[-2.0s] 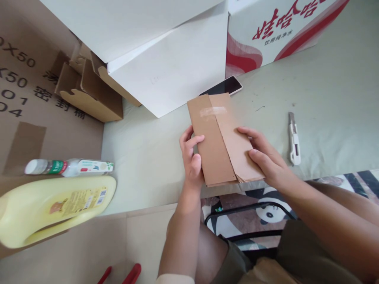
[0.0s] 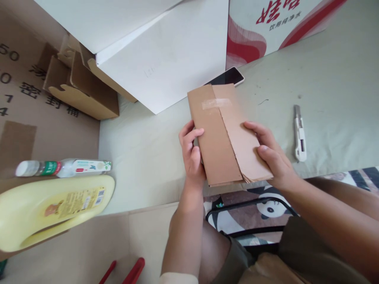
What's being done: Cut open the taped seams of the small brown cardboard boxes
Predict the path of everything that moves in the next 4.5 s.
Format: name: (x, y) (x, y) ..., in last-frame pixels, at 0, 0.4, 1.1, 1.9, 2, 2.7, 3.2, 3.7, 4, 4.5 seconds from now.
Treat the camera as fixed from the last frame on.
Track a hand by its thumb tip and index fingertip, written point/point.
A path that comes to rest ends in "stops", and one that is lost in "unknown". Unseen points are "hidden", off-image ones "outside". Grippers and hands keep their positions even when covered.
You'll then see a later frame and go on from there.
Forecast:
small brown cardboard box: (226, 135) (227, 135) (225, 135) (226, 134) (227, 134) (206, 136) (217, 121) stops
left hand: (196, 148)/(202, 133) (195, 149)/(202, 132) (193, 148)/(200, 133) (198, 159)/(201, 131) (208, 164)/(203, 131) (180, 151)/(179, 137) (185, 139)/(185, 125) (184, 143)/(185, 125) (181, 143)/(185, 124) (180, 143)/(185, 126)
right hand: (257, 145)/(241, 125) (256, 145)/(242, 126) (253, 145)/(240, 126) (252, 144)/(240, 125) (253, 144)/(241, 125) (241, 141)/(237, 122) (248, 140)/(241, 126) stops

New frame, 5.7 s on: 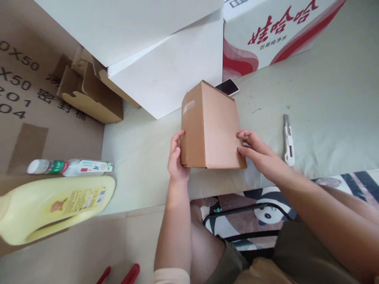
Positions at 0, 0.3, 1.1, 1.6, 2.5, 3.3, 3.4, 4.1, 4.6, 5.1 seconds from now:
white utility knife: (288, 141) (288, 141) (288, 141) (288, 141) (288, 141) (288, 141) (288, 141) (288, 141) (281, 137) (273, 130)
left hand: (177, 147)/(183, 133) (178, 146)/(183, 133) (178, 147)/(183, 134) (178, 147)/(183, 133) (178, 147)/(183, 133) (178, 147)/(183, 134) (177, 146)/(184, 134) (177, 151)/(188, 137) (181, 153)/(190, 137) (178, 151)/(186, 138)
right hand: (238, 148)/(237, 139) (238, 148)/(238, 140) (238, 148)/(240, 142) (238, 148)/(240, 142) (238, 147)/(240, 142) (239, 147)/(241, 142) (239, 147)/(242, 142) (243, 147)/(244, 145) (269, 140)/(270, 134) (273, 138)/(267, 133)

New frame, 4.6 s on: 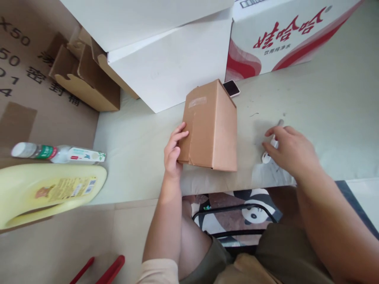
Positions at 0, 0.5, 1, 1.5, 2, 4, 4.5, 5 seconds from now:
small brown cardboard box: (209, 128) (211, 128) (217, 127) (216, 126) (199, 117) hidden (196, 108) (233, 136)
white utility knife: (274, 142) (267, 135) (250, 134) (249, 139) (284, 125) (301, 121) (273, 133) (320, 120)
left hand: (177, 149)/(187, 135) (174, 147)/(183, 134) (176, 136)/(180, 133) (184, 148)/(187, 126) (164, 135)/(181, 132) unknown
right hand: (263, 144)/(264, 138) (267, 143)/(262, 137) (251, 142)/(247, 144) (244, 147)/(246, 153) (262, 130)/(262, 133) (279, 127)/(274, 129) (259, 137)/(258, 136) (297, 124)/(296, 125)

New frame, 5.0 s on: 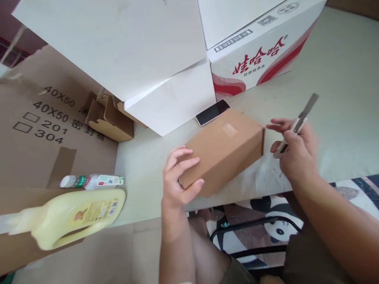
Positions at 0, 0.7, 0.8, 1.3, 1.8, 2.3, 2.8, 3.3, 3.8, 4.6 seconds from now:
small brown cardboard box: (220, 151) (224, 152) (223, 153) (201, 163) (209, 160) (215, 158) (217, 162) (220, 162) (221, 162) (223, 164)
white utility knife: (296, 128) (279, 131) (278, 134) (260, 153) (254, 166) (249, 159) (256, 170) (255, 171) (260, 159) (263, 169)
left hand: (202, 179)/(199, 161) (194, 167)/(181, 144) (191, 166)/(182, 142) (186, 207)/(160, 166) unknown
right hand: (280, 132)/(280, 133) (275, 131)/(265, 135) (274, 131)/(262, 134) (261, 158)/(247, 151) (259, 167)/(241, 157) (255, 160)/(239, 154) (263, 169)/(243, 167) (262, 170)/(244, 168) (266, 159)/(250, 156) (271, 168)/(254, 169)

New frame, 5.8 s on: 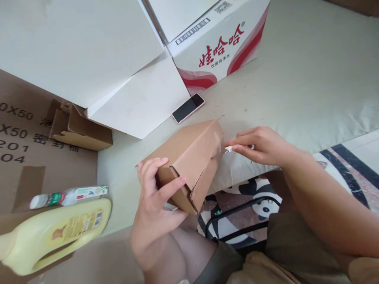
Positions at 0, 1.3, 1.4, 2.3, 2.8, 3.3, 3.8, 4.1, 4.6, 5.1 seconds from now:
small brown cardboard box: (187, 163) (185, 165) (184, 166) (182, 164) (183, 163) (177, 163) (175, 163) stops
white utility knife: (229, 149) (224, 153) (224, 153) (223, 153) (224, 150) (225, 141) (228, 138) (229, 137) (231, 136) (221, 149)
left hand: (191, 194)/(188, 179) (189, 193)/(182, 182) (189, 194)/(182, 181) (187, 194)/(179, 181) (187, 195)/(180, 176) (171, 192)/(162, 175) (169, 190)/(158, 171) (170, 191)/(160, 171) (171, 191)/(155, 171) (177, 194)/(156, 171)
right hand: (230, 149)/(223, 151) (225, 153)/(217, 156) (225, 154)/(216, 156) (224, 152)/(217, 154) (225, 150)/(218, 152) (226, 139)/(224, 144) (229, 136)/(231, 144) (231, 135)/(233, 142) (232, 136)/(236, 143) (222, 149)/(219, 153)

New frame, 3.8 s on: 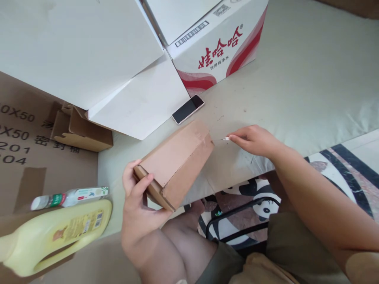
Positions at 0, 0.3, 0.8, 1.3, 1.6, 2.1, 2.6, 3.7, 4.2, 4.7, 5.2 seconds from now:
small brown cardboard box: (175, 164) (175, 163) (175, 163) (174, 164) (172, 162) (172, 162) (171, 163) (179, 150) (188, 146) (192, 147) (193, 136)
white utility knife: (227, 139) (229, 138) (231, 137) (220, 150) (221, 155) (223, 150) (240, 142) (248, 129) (233, 133) (233, 141) (228, 143)
left hand: (169, 191)/(158, 172) (170, 191)/(160, 172) (171, 192)/(156, 172) (177, 195)/(156, 172) (174, 195)/(148, 171) (176, 195)/(150, 171) (175, 194)/(146, 170) (141, 158)/(152, 154) (152, 154)/(163, 151) (149, 159)/(150, 157) (175, 167)/(174, 150)
right hand: (229, 137)/(231, 145) (231, 136)/(233, 143) (232, 137)/(235, 144) (222, 150)/(218, 153) (220, 158)/(212, 151) (222, 155)/(235, 161) (224, 148)/(252, 151) (231, 131)/(250, 142) (221, 137)/(225, 140) (228, 126)/(229, 136) (218, 135)/(224, 142)

